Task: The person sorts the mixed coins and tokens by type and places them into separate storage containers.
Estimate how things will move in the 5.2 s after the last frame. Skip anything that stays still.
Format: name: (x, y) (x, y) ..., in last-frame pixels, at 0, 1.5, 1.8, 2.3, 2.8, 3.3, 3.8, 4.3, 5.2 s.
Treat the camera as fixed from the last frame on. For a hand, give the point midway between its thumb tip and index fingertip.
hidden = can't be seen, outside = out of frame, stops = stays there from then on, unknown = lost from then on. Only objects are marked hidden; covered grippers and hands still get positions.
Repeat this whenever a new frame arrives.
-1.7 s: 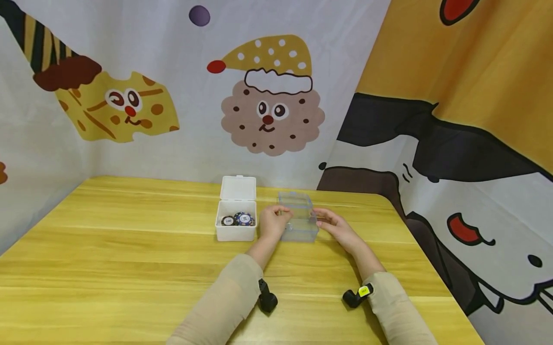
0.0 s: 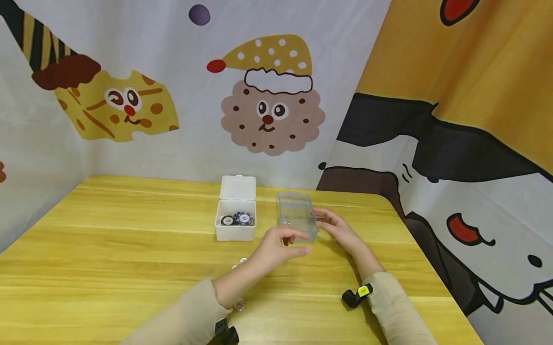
silver coin: (239, 305) (239, 305) (239, 305) (239, 305) (239, 304) (237, 302) (239, 301) (249, 283) (273, 247)
left hand: (312, 246) (257, 294) (247, 300) (242, 302) (242, 307) (240, 306) (238, 300) (247, 284) (271, 248)

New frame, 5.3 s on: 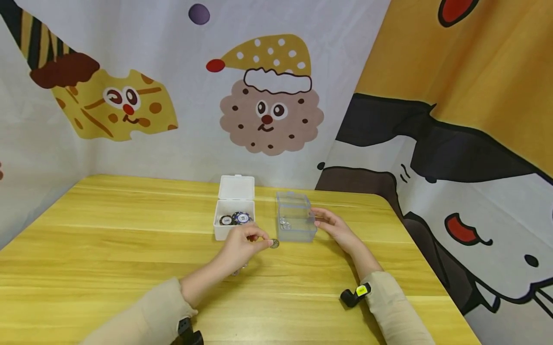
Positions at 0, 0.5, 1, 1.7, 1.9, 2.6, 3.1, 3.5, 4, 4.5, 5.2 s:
silver coin: (274, 243) (284, 228) (293, 215) (300, 211) (296, 210) (295, 211) (293, 223) stops
left hand: (273, 244) (284, 229) (292, 217) (299, 212) (296, 211) (295, 212) (294, 211) (299, 216) (299, 230) (286, 237) (263, 250)

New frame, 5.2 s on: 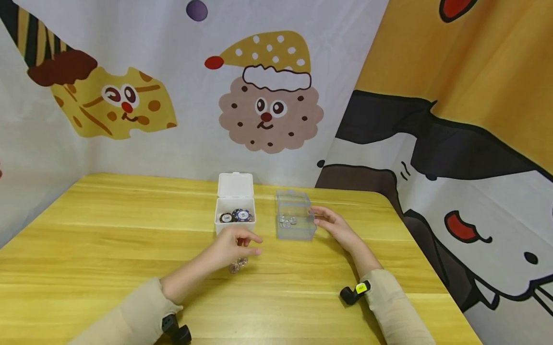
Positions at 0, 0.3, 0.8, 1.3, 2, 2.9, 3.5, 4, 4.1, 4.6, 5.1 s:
silver coin: (234, 267) (234, 267) (234, 267) (235, 269) (233, 268) (236, 264) (252, 257) (275, 253) (278, 251) (294, 239) (299, 225)
left hand: (262, 248) (249, 254) (238, 266) (236, 270) (234, 271) (233, 268) (248, 260) (271, 255) (275, 253) (291, 241) (297, 228)

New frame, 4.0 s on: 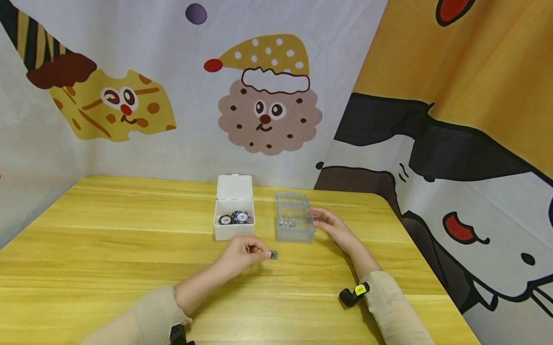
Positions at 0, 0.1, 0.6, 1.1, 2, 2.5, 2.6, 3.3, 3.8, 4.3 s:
silver coin: (274, 255) (277, 253) (293, 240) (298, 227) (294, 212) (293, 211) (293, 211) (288, 221) stops
left hand: (271, 257) (275, 255) (290, 243) (296, 230) (293, 214) (293, 212) (292, 212) (290, 211) (297, 217) (293, 227)

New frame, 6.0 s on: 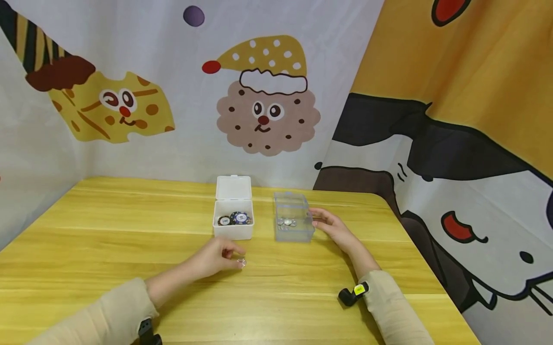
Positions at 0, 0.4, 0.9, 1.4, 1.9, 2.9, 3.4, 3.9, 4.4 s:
silver coin: (242, 263) (241, 262) (241, 263) (240, 262) (239, 264) (267, 256) (284, 246) (294, 235) (296, 225)
left hand: (246, 262) (243, 265) (243, 265) (241, 267) (239, 266) (267, 255) (283, 246) (294, 236) (295, 225)

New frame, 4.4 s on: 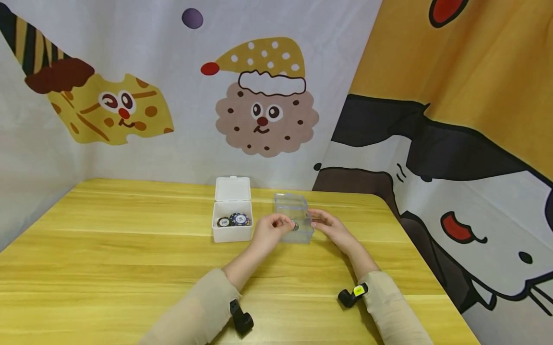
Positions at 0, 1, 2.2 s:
silver coin: (295, 226) (294, 213) (289, 223)
left hand: (294, 226) (294, 213) (288, 213)

